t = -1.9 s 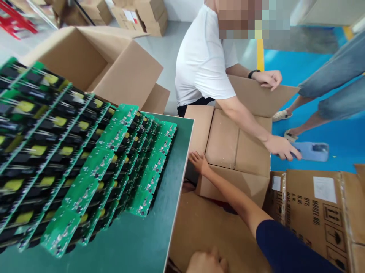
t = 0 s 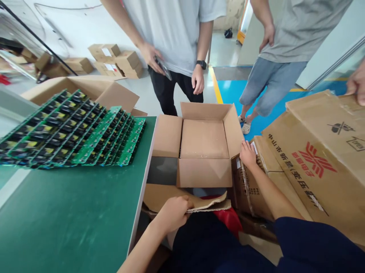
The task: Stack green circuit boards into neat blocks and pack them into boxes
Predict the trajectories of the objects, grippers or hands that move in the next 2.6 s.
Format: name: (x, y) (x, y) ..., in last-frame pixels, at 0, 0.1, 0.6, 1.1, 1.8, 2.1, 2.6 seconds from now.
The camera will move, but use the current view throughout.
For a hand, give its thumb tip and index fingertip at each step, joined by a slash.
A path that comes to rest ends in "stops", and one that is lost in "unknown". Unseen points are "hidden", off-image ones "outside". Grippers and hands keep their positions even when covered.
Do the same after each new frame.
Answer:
torn cardboard sheets: (188, 201) (189, 199) (188, 200) (193, 199) (191, 188) (197, 174) (205, 180)
left hand: (189, 210)/(189, 214) (186, 210)/(189, 213) (185, 211)/(188, 213) (186, 212)/(188, 211) (176, 199)/(183, 198) (169, 176)/(176, 170) (146, 216)/(156, 202)
right hand: (243, 151)/(242, 143) (244, 151)/(244, 144) (226, 153)/(228, 146) (198, 161)/(199, 157) (204, 171)/(204, 170) (214, 180)/(212, 177) (206, 183)/(206, 179)

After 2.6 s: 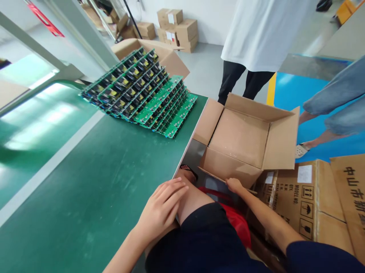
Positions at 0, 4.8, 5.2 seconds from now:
right hand: (226, 184)/(227, 180) (213, 138)/(209, 134) (216, 147)/(210, 143)

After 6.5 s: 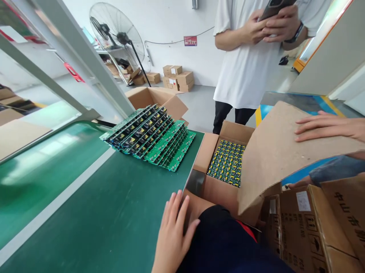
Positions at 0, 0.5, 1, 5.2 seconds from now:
flat cardboard liner sheet: (285, 152) (277, 139) (261, 191) (218, 215)
left hand: (194, 217)/(190, 196) (199, 200)/(199, 192) (199, 202)/(193, 189) (200, 207)/(196, 204)

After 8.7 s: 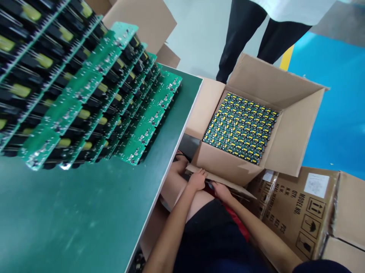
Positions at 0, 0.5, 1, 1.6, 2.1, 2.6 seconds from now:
flat cardboard liner sheet: (222, 182) (223, 182) (225, 166) (228, 166) (227, 166) (226, 163)
left hand: (208, 182)/(208, 176) (207, 180)/(205, 174) (211, 163)/(209, 158) (188, 171)/(190, 166) (173, 189)/(174, 181) (167, 198)/(167, 189)
right hand: (216, 188)/(208, 183) (228, 162)/(230, 155) (225, 161)/(227, 156) (224, 169)/(223, 164) (226, 169)/(224, 162) (221, 167)/(222, 163)

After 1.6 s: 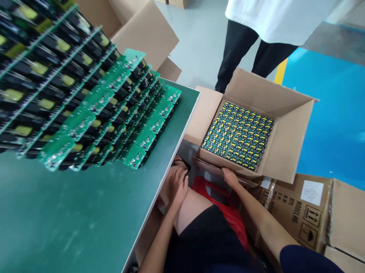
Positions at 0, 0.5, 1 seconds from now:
left hand: (186, 176)/(188, 171) (170, 194)/(171, 187) (164, 203)/(164, 194)

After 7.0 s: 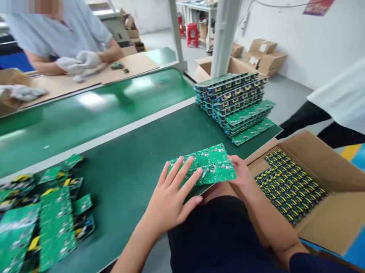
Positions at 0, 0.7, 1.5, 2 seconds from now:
pair of green circuit board strips: (202, 167) (179, 156) hidden hidden
left hand: (197, 194)/(202, 169) (198, 158)/(178, 149) unknown
right hand: (222, 159)/(216, 160) (213, 169)/(206, 160) (262, 186)/(253, 176) (255, 168)/(255, 165)

